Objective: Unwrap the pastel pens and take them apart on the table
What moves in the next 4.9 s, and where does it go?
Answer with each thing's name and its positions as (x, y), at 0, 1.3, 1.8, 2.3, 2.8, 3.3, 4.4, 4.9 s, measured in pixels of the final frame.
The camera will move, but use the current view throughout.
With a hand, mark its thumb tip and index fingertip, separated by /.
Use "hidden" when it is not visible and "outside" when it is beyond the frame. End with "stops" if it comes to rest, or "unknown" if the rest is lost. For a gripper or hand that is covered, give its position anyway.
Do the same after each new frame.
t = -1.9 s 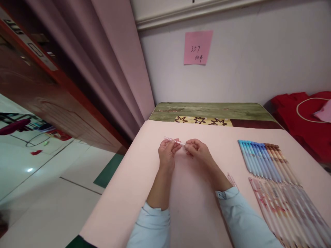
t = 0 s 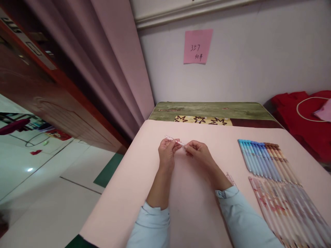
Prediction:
pale pink pastel pen: (179, 143) (221, 198) (245, 197) (241, 193) (246, 193) (250, 200) (259, 204) hidden
pink patterned pastel pen: (232, 182) (239, 191) (256, 200) (259, 203) stops
row of pale patterned pens: (289, 211) (289, 211) (289, 211) (285, 207) (285, 207) (288, 209) (290, 209) (284, 199)
left hand: (176, 139)/(173, 141) (232, 192)/(222, 180) (256, 191)/(242, 180) (249, 190)/(241, 179) (253, 194)/(246, 187) (256, 195)/(254, 183) (268, 205)/(273, 194) (278, 218)/(282, 197)
right hand: (185, 147)/(187, 150) (247, 203)/(257, 208) (276, 218)/(281, 227) outside outside/(330, 226) (324, 229)/(322, 212) (319, 231)/(324, 210) (284, 224)/(281, 198)

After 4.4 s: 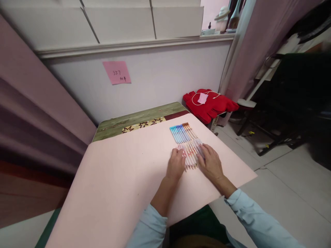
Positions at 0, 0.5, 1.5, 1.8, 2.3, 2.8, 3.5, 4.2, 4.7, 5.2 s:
left hand: (184, 157)/(185, 151) (190, 161)/(190, 150) (191, 161)/(190, 148) (154, 169)/(149, 156) (123, 192)/(116, 182) (125, 197)/(121, 183) (143, 200)/(143, 185) (144, 198)/(144, 185) (142, 199)/(143, 186) (141, 200)/(142, 186)
right hand: (199, 155)/(200, 146) (191, 162)/(190, 151) (194, 162)/(195, 146) (211, 160)/(214, 147) (217, 164)/(220, 157) (218, 164)/(221, 158) (218, 165)/(221, 158) (218, 165)/(222, 158) (218, 165)/(221, 158) (217, 167)/(220, 159)

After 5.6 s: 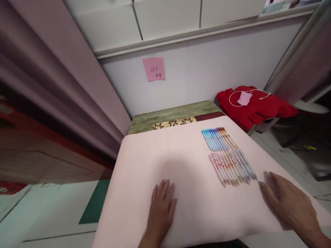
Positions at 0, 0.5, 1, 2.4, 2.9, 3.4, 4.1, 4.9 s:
pale pink pastel pen: (217, 171) (217, 171) (217, 171) (217, 171) (217, 171) (214, 165) (187, 171) (188, 167)
left hand: (172, 200)/(174, 186) (171, 198)/(174, 183) (172, 199)/(175, 185) (178, 150)/(174, 128) (179, 185)/(181, 187) (181, 190)/(183, 189) (185, 165)/(184, 165) (184, 160)/(183, 161)
right hand: (264, 184)/(268, 173) (264, 160)/(274, 158) (262, 160)/(267, 161) (198, 137)/(199, 119) (219, 172)/(227, 173) (222, 173)/(225, 176) (193, 178)/(190, 186) (194, 166)/(191, 175)

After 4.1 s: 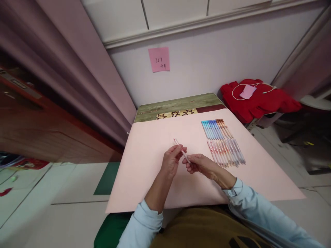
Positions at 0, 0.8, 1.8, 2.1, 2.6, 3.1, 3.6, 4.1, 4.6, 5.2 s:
pale pink pastel pen: (183, 152) (185, 149) (195, 155) (193, 155) stops
pink patterned pastel pen: (213, 153) (213, 153) (213, 153) (213, 153) (211, 150) (192, 154) (190, 157) stops
left hand: (181, 146)/(181, 147) (181, 143)/(180, 144) (190, 149)/(189, 151) (188, 148)/(186, 150) (185, 149)/(182, 153) (194, 147)/(193, 147) (188, 148)/(188, 149) (186, 149)/(186, 150) stops
right hand: (187, 156)/(184, 163) (190, 148)/(187, 156) (200, 158)/(201, 166) (205, 165)/(205, 164) (213, 157)/(217, 157) (199, 161)/(201, 163) (195, 163)/(199, 164) (197, 160)/(197, 168) (195, 167)/(199, 163) (199, 165)/(202, 163)

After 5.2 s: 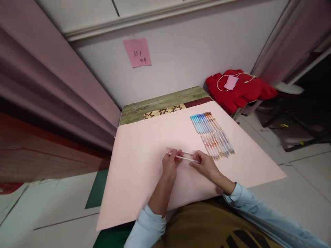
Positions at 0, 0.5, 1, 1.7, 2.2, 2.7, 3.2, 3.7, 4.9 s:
pink and white pastel pen: (205, 146) (205, 146) (201, 144) (181, 157) (181, 160) (181, 161) (180, 163) (181, 163) (186, 161)
left hand: (176, 148)/(176, 151) (171, 153)/(165, 151) (173, 153)/(171, 150) (180, 152)/(179, 152) (179, 154)/(179, 155) (177, 155)/(176, 156) (176, 158)/(174, 161) (176, 158)/(173, 160) (171, 155)/(169, 153)
right hand: (192, 163)/(195, 160) (201, 153)/(203, 153) (208, 148)/(210, 148) (186, 163)/(188, 167) (185, 165)/(189, 168) (186, 166)/(189, 166) (188, 167)/(190, 167) (189, 167)/(192, 166) (209, 149)/(212, 151)

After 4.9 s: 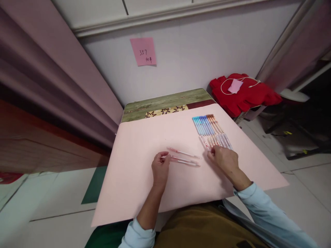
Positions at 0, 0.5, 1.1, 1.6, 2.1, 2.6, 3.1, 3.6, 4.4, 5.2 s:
light pink pastel pen: (205, 146) (182, 160) (186, 150) (186, 146) (186, 146) (184, 146) (186, 150) (187, 152) hidden hidden
peach and white pastel pen: hidden (212, 145) (212, 145) (212, 145) (212, 145) (212, 145) (212, 145) (208, 147) (181, 148) (187, 144)
left hand: (171, 155)/(169, 153) (180, 152)/(178, 151) (183, 144)/(181, 145) (182, 141)/(177, 138) (179, 137)/(177, 140) (178, 139)/(176, 138) (173, 145)/(173, 144) (168, 146)/(168, 144) (179, 142)/(178, 143) (183, 137)/(182, 139)
right hand: (210, 152)/(213, 154) (187, 162)/(186, 169) (190, 154)/(191, 153) (193, 146)/(193, 154) (191, 150)/(193, 151) (193, 148)/(193, 150) (199, 149)/(200, 151) (213, 151)/(217, 153) (183, 156)/(188, 154) (191, 145)/(191, 147)

